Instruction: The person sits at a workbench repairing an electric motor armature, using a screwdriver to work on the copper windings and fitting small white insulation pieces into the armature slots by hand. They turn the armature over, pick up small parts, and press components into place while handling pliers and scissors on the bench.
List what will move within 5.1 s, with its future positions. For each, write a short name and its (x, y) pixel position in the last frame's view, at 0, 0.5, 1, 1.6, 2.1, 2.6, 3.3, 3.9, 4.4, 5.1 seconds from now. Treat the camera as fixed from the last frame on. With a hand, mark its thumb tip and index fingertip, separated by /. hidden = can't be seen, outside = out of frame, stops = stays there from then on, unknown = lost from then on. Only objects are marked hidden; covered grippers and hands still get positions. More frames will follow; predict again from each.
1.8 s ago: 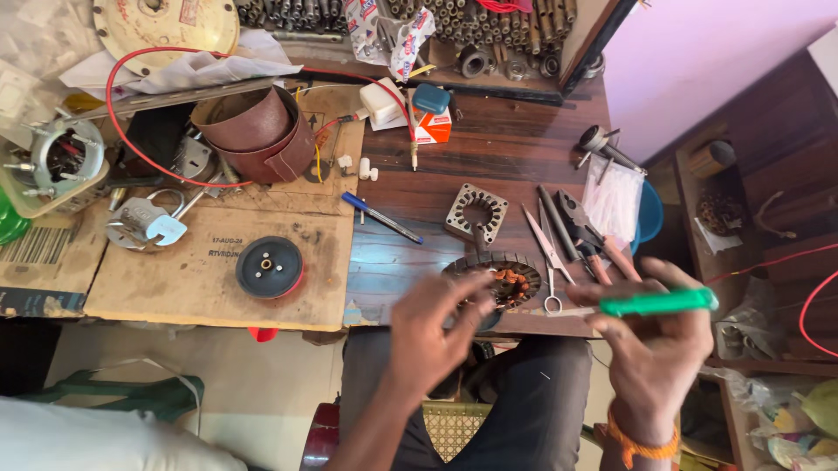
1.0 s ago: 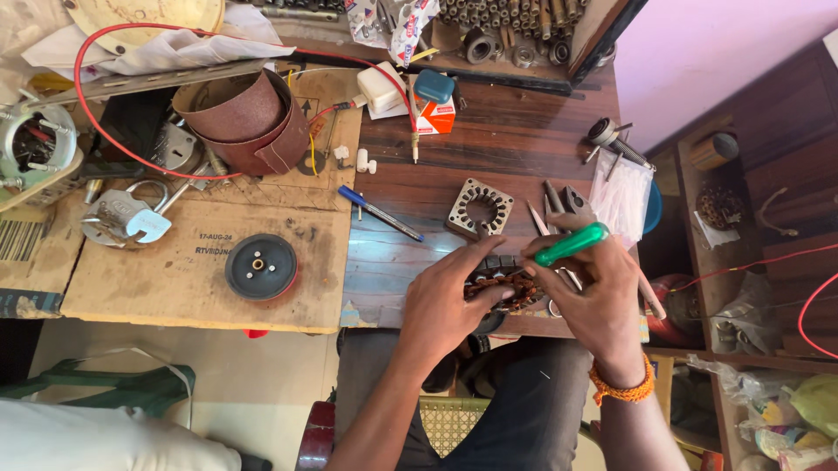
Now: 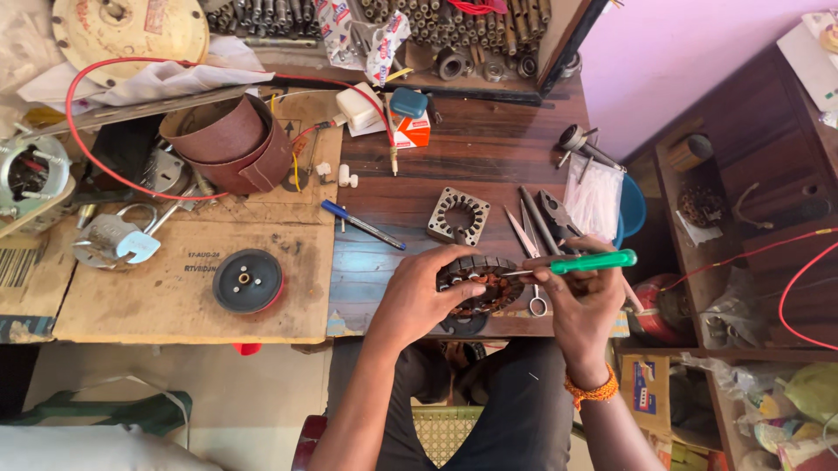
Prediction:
round motor armature with copper windings: (481, 284) (483, 283) (484, 283) (490, 274) (487, 278) (483, 283) (487, 286) (493, 298) (497, 285) (504, 283)
green-handled screwdriver: (570, 266) (550, 271) (543, 309) (536, 235) (509, 236) (527, 268) (513, 244) (513, 244) (513, 244) (507, 229)
left hand: (485, 291)/(472, 252) (486, 291)/(490, 242) (478, 288)/(477, 259) (484, 279)/(475, 245) (482, 285)/(472, 254) (482, 288)/(471, 255) (484, 295)/(470, 264) (491, 309)/(483, 282) (494, 297)/(480, 269) (499, 297)/(485, 268)
right hand: (541, 270)/(569, 244) (529, 278)/(547, 260) (521, 293)/(543, 293) (517, 247)/(531, 222) (499, 258)/(509, 224) (505, 274)/(506, 260) (533, 252)/(536, 233) (509, 308)/(508, 277) (504, 299)/(506, 270) (501, 248)/(506, 212)

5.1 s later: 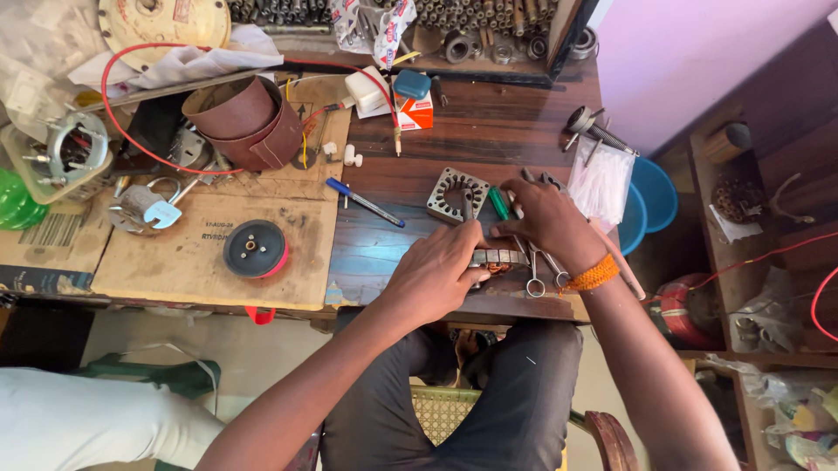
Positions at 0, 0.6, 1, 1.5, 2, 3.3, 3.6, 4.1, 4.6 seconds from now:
green-handled screwdriver: (503, 211) (617, 179) (625, 253) (590, 274) (586, 234) (551, 247) (556, 241) (546, 249) (550, 246)
left hand: (486, 273)/(472, 245) (493, 272)/(484, 233) stops
right hand: (497, 229)/(503, 194) (614, 208)/(613, 152) (608, 282)/(608, 211) (562, 289)/(562, 251) (564, 249)/(575, 225) (527, 252)/(537, 244) (529, 247)/(543, 240) (521, 250)/(531, 244) (522, 251)/(533, 243)

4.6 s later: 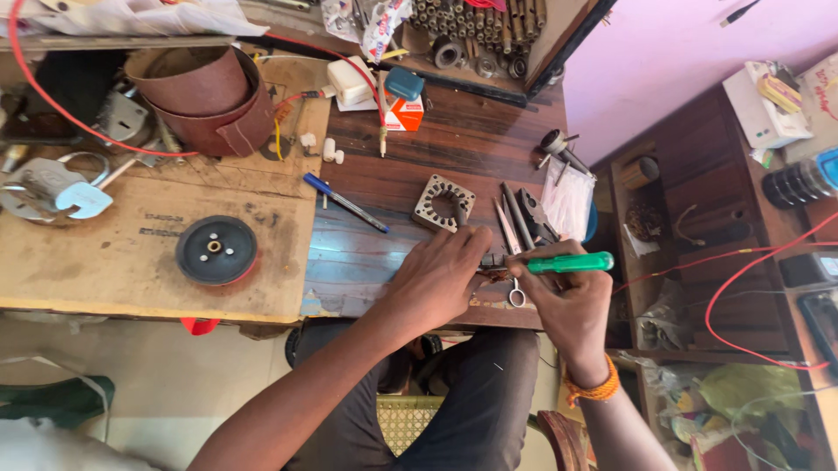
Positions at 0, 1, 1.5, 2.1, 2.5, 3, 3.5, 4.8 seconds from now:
round motor armature with copper windings: (490, 264) (477, 261) (482, 259) (480, 266) (465, 272) (469, 268) (466, 270) (461, 258)
green-handled screwdriver: (545, 264) (543, 281) (545, 275) (512, 230) stops
left hand: (477, 282)/(478, 248) (484, 276)/(475, 249) (487, 274)/(471, 247) (471, 279)/(471, 252) (463, 285)/(468, 257) (466, 284)/(477, 250) (469, 289)/(473, 251) (455, 271)/(445, 243)
right hand: (512, 266)/(523, 259) (508, 272)/(527, 267) (515, 267)/(534, 264) (516, 251)/(527, 233) (480, 302)/(502, 273) (474, 279)/(485, 277) (472, 283)/(479, 281) (468, 267)/(474, 267)

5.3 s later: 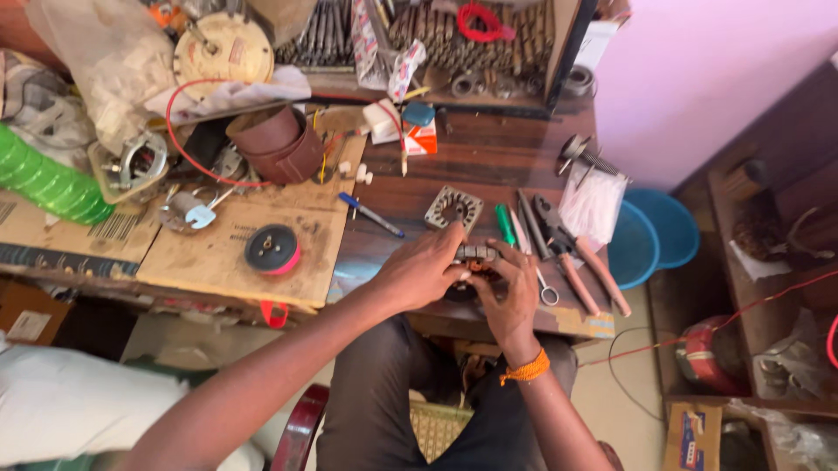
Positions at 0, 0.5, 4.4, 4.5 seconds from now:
left hand: (462, 272)/(453, 243) (461, 273)/(457, 233) (523, 436)/(522, 393) (531, 456)/(534, 409)
right hand: (470, 275)/(491, 259) (477, 279)/(505, 250) unknown

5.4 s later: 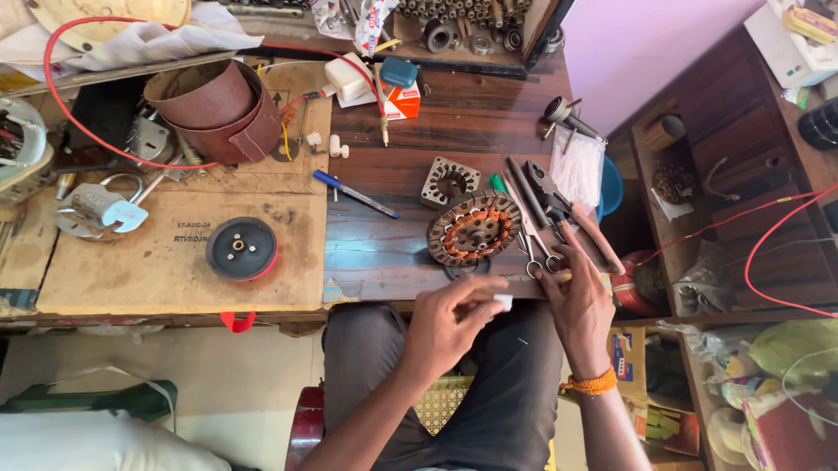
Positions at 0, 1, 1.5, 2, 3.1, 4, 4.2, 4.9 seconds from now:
steel scissors: (529, 229) (539, 333) (541, 334) (539, 329) (551, 320) (533, 334) (534, 331) (572, 278)
small white insulation piece: (503, 302) (535, 289) (536, 295) (532, 291) (530, 282) (531, 287) (530, 289) (521, 264)
left hand: (498, 303)/(500, 289) (533, 284)/(534, 283) (534, 288)/(533, 293) (529, 284)/(530, 288) (527, 279)/(529, 275) (527, 283)/(530, 281) (527, 285)/(528, 284) (518, 265)/(521, 260)
right hand: (538, 271)/(559, 247) (519, 400)/(506, 349) (526, 405)/(509, 356) (522, 399)/(514, 363) (523, 392)/(514, 347) (515, 403)/(502, 352) (512, 402)/(503, 354) (564, 339)/(570, 307)

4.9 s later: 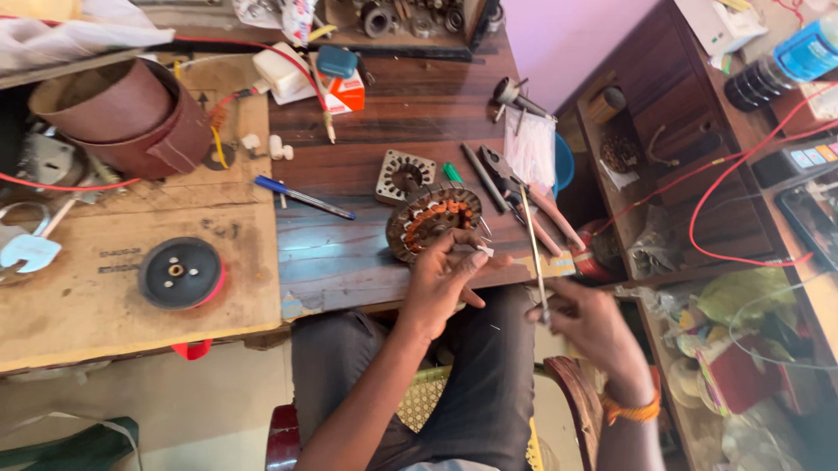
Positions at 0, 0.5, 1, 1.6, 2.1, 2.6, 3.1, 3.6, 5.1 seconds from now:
steel scissors: (536, 258) (494, 220) stops
small white insulation piece: (486, 251) (480, 250) (496, 271) (492, 269) (498, 265) (501, 263) (502, 283) (492, 274) (488, 310)
left hand: (483, 252)/(485, 246) (475, 254)/(471, 248) (488, 269)/(489, 261) (485, 266)/(479, 262) (498, 273)/(494, 263) (503, 271)/(500, 259) (501, 287)/(495, 277) (488, 278)/(478, 278) (490, 334)/(480, 319)
right hand: (535, 319)/(537, 286) (521, 242)/(525, 193) (505, 271)/(507, 260) (502, 269)/(503, 262) (512, 260)/(508, 258) (506, 260)/(508, 250) (502, 280)/(510, 281) (497, 283)/(500, 271) (488, 305)/(489, 306)

